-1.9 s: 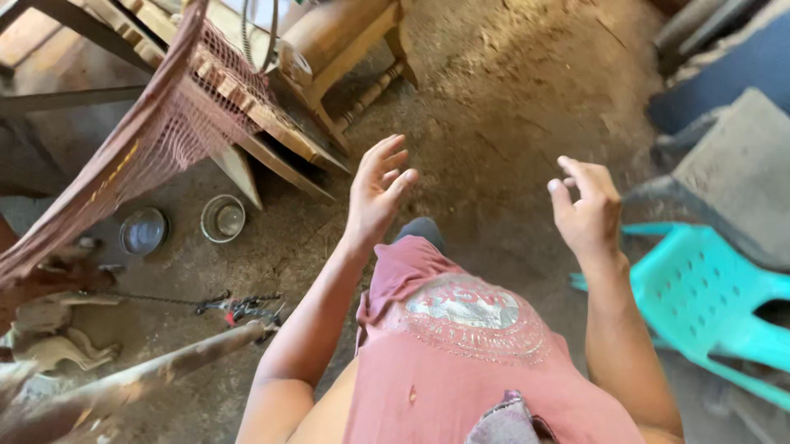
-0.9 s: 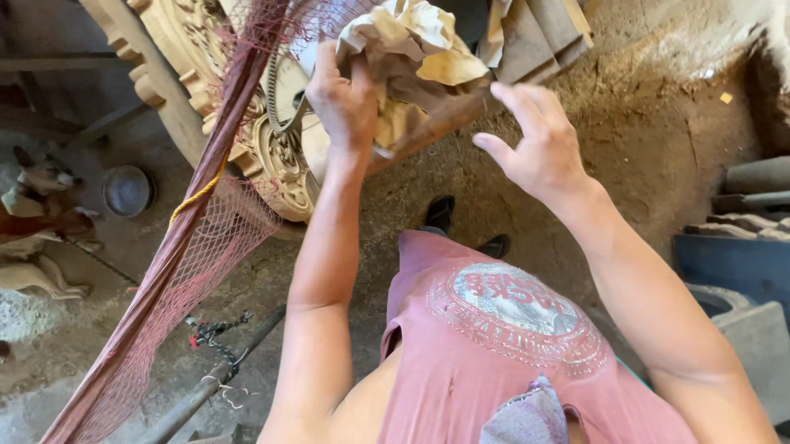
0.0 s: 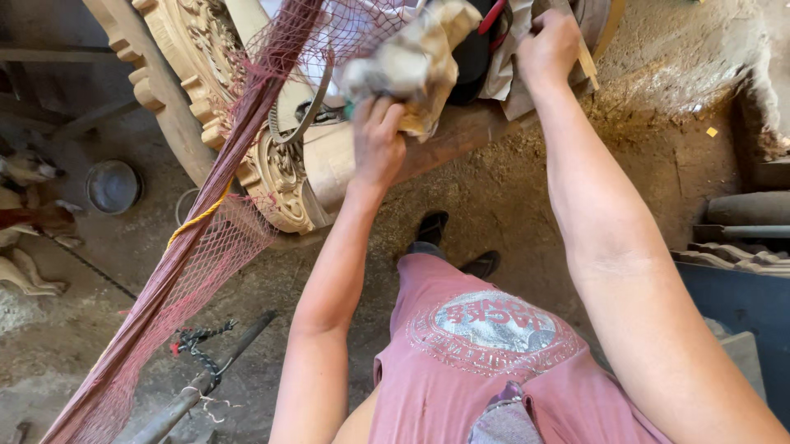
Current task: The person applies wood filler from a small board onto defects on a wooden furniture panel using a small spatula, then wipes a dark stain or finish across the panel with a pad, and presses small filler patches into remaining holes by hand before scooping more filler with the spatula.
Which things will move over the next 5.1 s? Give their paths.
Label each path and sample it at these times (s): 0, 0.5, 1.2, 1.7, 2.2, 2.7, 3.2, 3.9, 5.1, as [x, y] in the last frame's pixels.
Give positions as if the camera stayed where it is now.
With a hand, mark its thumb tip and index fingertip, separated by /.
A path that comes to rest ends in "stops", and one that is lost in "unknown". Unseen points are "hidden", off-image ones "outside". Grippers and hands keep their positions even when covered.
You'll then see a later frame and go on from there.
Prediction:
crumpled paper bag with green print: [407, 64] [405, 86] [403, 188] hidden hidden hidden hidden hidden hidden
sheet of beige paper: [509, 52] [558, 26] [482, 262] outside outside outside outside outside outside
left hand: [395, 112]/[407, 102] [408, 149]/[406, 129] [463, 280]/[465, 275] outside outside outside outside outside outside
right hand: [511, 10]/outside outside [508, 257]/[520, 231] outside outside outside outside outside outside

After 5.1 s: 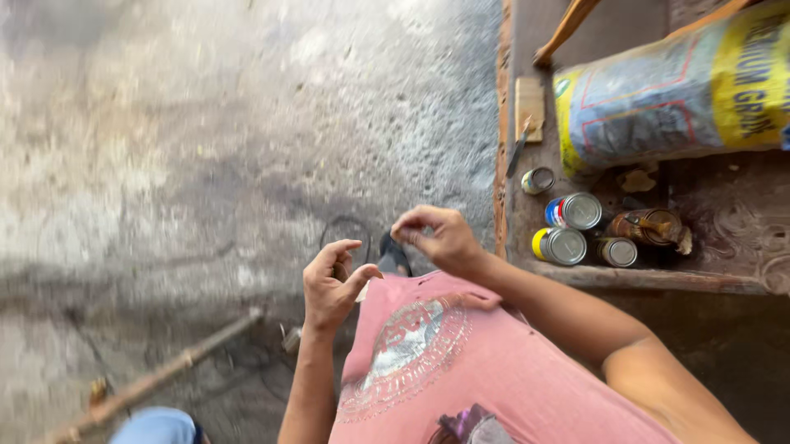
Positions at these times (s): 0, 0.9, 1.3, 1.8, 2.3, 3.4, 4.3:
sheet of beige paper: [360, 289] outside outside outside outside outside outside
left hand: [373, 264]/[358, 244] outside outside outside outside outside outside
right hand: [401, 230]/[398, 226] outside outside outside outside outside outside

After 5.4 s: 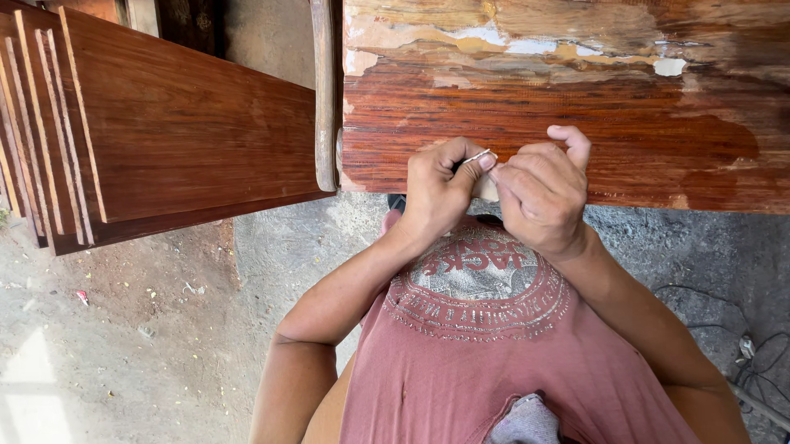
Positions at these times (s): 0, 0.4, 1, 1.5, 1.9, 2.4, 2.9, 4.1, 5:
sheet of beige paper: [484, 179] [482, 176] [437, 167] [427, 166] [429, 166] [420, 165] [432, 162] [360, 190] [378, 153]
small diamond-shaped paper patch: hidden hidden [506, 13] [496, 4] [489, 7] stops
left hand: [492, 157]/[488, 162] [491, 162]/[489, 162] [438, 156]/[438, 153] [428, 156]/[427, 153] [430, 157]/[430, 153] [414, 150]/[417, 155] [437, 157]/[435, 159] [445, 133]/[435, 120] [473, 107]/[470, 35]
right hand: [499, 169]/[499, 174] [508, 149]/[514, 154] [512, 7]/[512, 4] [505, 1]/outside [480, 51]/[501, 6] [488, 46]/outside [450, 154]/[450, 154] [486, 31]/[490, 29] [488, 33]/[487, 45]

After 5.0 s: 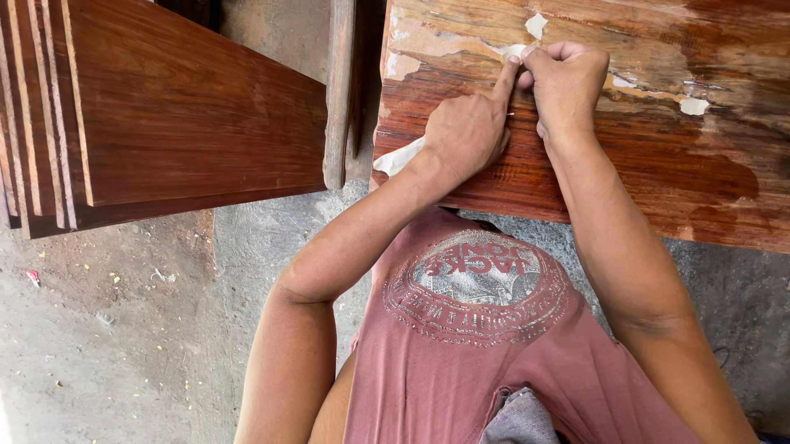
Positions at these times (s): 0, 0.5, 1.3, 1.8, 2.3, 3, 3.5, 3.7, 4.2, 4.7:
sheet of beige paper: [399, 158] [401, 156] [396, 159] [437, 147] [447, 172] [480, 219] [466, 192] stops
tiny paper patch: hidden hidden hidden hidden hidden hidden [623, 96] [606, 84] [600, 82] [600, 82]
left hand: [499, 121]/[507, 51] [504, 125]/[497, 55] [502, 127]/[494, 57] [433, 132]/[436, 124] [452, 136]/[456, 141] [501, 187]/[502, 196] [476, 159]/[473, 166] [476, 165]/[474, 170] [471, 165]/[469, 168] [470, 168]/[469, 173]
right hand: [525, 52]/[523, 63] [537, 54]/[536, 61] [510, 102]/[513, 59] [495, 106]/[504, 63] [478, 163]/[488, 125] [521, 183]/[525, 186] [623, 91]/[630, 86] [606, 75]/[608, 77] [624, 69]/[637, 56] [568, 109]/[600, 74]

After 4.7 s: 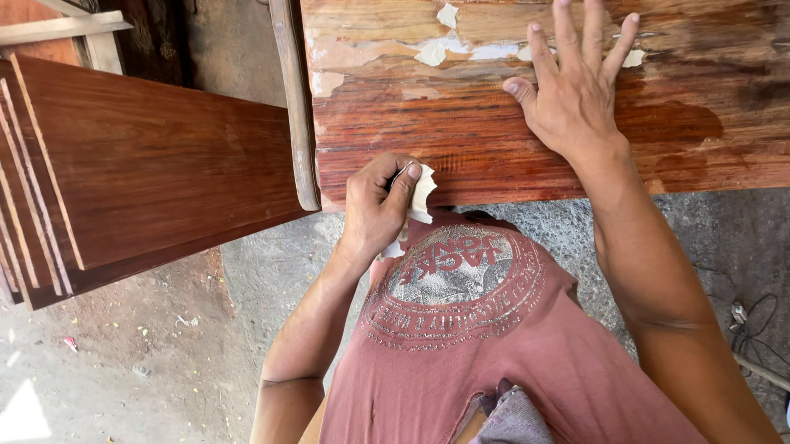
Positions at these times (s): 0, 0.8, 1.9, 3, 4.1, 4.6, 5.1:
sheet of beige paper: [420, 197] [353, 217] [439, 232] [713, 222] hidden hidden hidden
left hand: [413, 168]/[416, 174] [342, 184]/[351, 189] [439, 231]/[449, 224] [719, 208]/[712, 201] [738, 131]/[730, 127] [668, 172]/[654, 185] [777, 158]/[788, 148]
right hand: [510, 87]/[538, 44] [516, 138]/[539, 93] [497, 245]/[511, 196] [719, 228]/[726, 223] outside outside [774, 151]/[782, 151]

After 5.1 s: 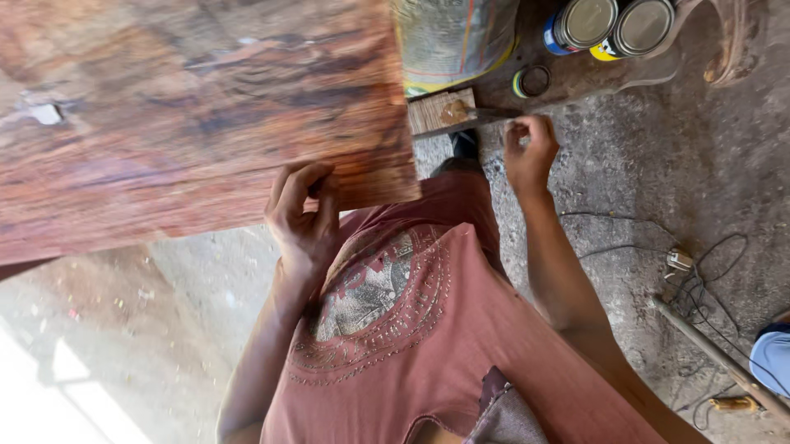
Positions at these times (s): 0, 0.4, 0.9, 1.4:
small wooden filler board: [442, 112] [442, 112] [444, 120] [555, 108]
small metal spatula: [491, 113] [477, 111] [477, 124] [638, 104]
left hand: [326, 177]/[326, 168] [498, 196]/[497, 172] [428, 138]/[408, 95] [529, 175]/[480, 117]
right hand: [510, 118]/[515, 117] [477, 123]/[479, 100] [490, 119]/[486, 113] [644, 106]/[646, 80]

